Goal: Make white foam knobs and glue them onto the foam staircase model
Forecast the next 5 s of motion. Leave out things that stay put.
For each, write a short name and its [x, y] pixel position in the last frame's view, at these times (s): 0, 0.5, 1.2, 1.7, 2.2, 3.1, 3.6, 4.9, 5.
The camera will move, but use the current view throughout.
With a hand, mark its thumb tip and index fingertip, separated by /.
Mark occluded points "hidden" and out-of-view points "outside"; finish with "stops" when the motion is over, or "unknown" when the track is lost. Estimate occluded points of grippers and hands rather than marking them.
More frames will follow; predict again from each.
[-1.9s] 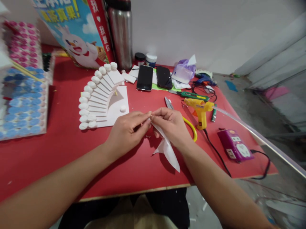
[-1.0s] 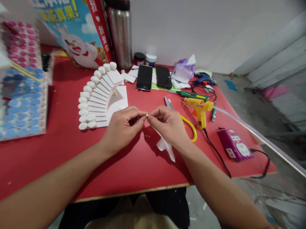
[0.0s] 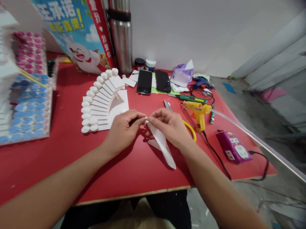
white tissue with rolled tip: [160, 141] [162, 143] [162, 145] [162, 145] [148, 120] [166, 136] [155, 121] [165, 145] [166, 145]
right hand: [149, 116]/[151, 119] [149, 116]/[146, 121] [147, 120]/[149, 125] [147, 119]/[149, 125] [149, 121]/[148, 125] [150, 112]/[148, 126] [144, 121]/[148, 121] [148, 118]/[146, 122] [149, 118]/[147, 122]

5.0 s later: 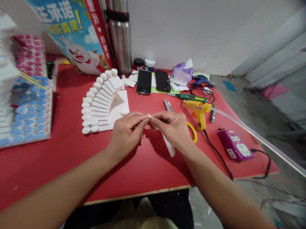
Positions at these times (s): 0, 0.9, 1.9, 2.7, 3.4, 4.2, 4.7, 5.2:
white tissue with rolled tip: [167, 144] [164, 131] [162, 137] [161, 138] [161, 139] [164, 136] [160, 133] [155, 135]
left hand: [149, 120]/[153, 120] [146, 117]/[147, 117] [147, 118]/[148, 117] [148, 119]/[146, 120] [149, 120]/[150, 120] stops
right hand: [149, 118]/[147, 122] [160, 103]/[149, 118] [147, 120]/[146, 116] [147, 121]/[149, 127] [149, 120]/[149, 125] [152, 112]/[147, 119] [146, 119]/[149, 117] [148, 120]/[149, 124]

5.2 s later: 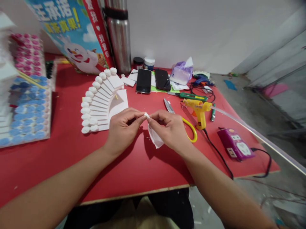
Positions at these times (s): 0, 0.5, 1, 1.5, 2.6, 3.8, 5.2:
white tissue with rolled tip: [154, 134] [158, 135] [156, 133] [158, 130] [160, 135] [145, 115] [148, 119]
right hand: [148, 119]/[148, 124] [151, 120]/[150, 125] [149, 121]/[148, 126] [146, 120]/[150, 119] [149, 112]/[148, 119] [145, 115]/[148, 122] [148, 120]/[148, 123]

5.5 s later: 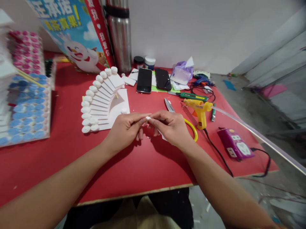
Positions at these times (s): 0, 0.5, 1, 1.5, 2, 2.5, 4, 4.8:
white tissue with rolled tip: [148, 118] [148, 117] [148, 120] [158, 125] [152, 118] [147, 118] [158, 125] [155, 125]
left hand: [150, 119]/[155, 118] [150, 117]/[153, 120] [151, 122]/[150, 121] [148, 116]/[148, 116] [151, 118]/[147, 117] [152, 123]/[147, 119] [149, 115]/[148, 117] [151, 116]/[149, 116]
right hand: [148, 120]/[148, 123] [148, 118]/[152, 124] [150, 122]/[150, 127] [155, 107]/[150, 118] [146, 118]/[151, 124] [147, 120]/[150, 124] [149, 113]/[147, 120] [147, 116]/[151, 121]

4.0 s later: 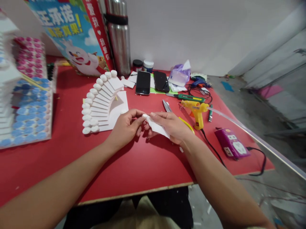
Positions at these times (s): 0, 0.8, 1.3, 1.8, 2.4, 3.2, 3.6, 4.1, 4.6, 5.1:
white tissue with rolled tip: [156, 125] [154, 126] [156, 127] [154, 128] [157, 125] [156, 124] [149, 119] [147, 116] [146, 118] [146, 120]
left hand: [147, 116]/[146, 118] [149, 117]/[147, 117] [149, 120]/[150, 120] [149, 120]/[153, 122] [147, 116]/[149, 115] [149, 116]/[150, 117] [147, 115]/[148, 116] [149, 116]/[149, 118] [150, 120]/[147, 119] [149, 121]/[147, 120]
right hand: [148, 114]/[146, 121] [145, 117]/[149, 122] [147, 119]/[150, 124] [147, 121]/[147, 125] [155, 108]/[145, 118] [150, 114]/[151, 123] [148, 117]/[149, 122] [148, 116]/[153, 124] [148, 119]/[147, 126] [147, 120]/[147, 128]

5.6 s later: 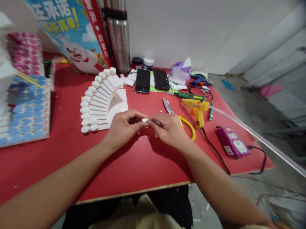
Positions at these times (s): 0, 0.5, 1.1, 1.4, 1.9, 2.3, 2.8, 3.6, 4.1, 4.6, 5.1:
white tissue with rolled tip: [145, 120] [146, 118] [146, 120] [147, 118] [147, 120] [147, 118] [150, 117] [155, 121] [148, 116] [146, 116] [145, 116]
left hand: [151, 124]/[148, 121] [151, 120]/[150, 118] [150, 122]/[150, 120] [149, 120]/[152, 121] [148, 121]/[151, 122] [148, 118]/[152, 119] [150, 115]/[149, 119] [148, 115]/[149, 115] [149, 114]/[148, 117] [150, 117]/[148, 117] [149, 118]/[148, 116]
right hand: [148, 121]/[149, 129] [150, 119]/[146, 124] [150, 120]/[148, 127] [148, 119]/[149, 127] [149, 120]/[149, 129] [148, 118]/[150, 127] [150, 118]/[149, 122] [152, 109]/[149, 120] [149, 116]/[147, 121] [150, 118]/[148, 125] [149, 118]/[146, 121]

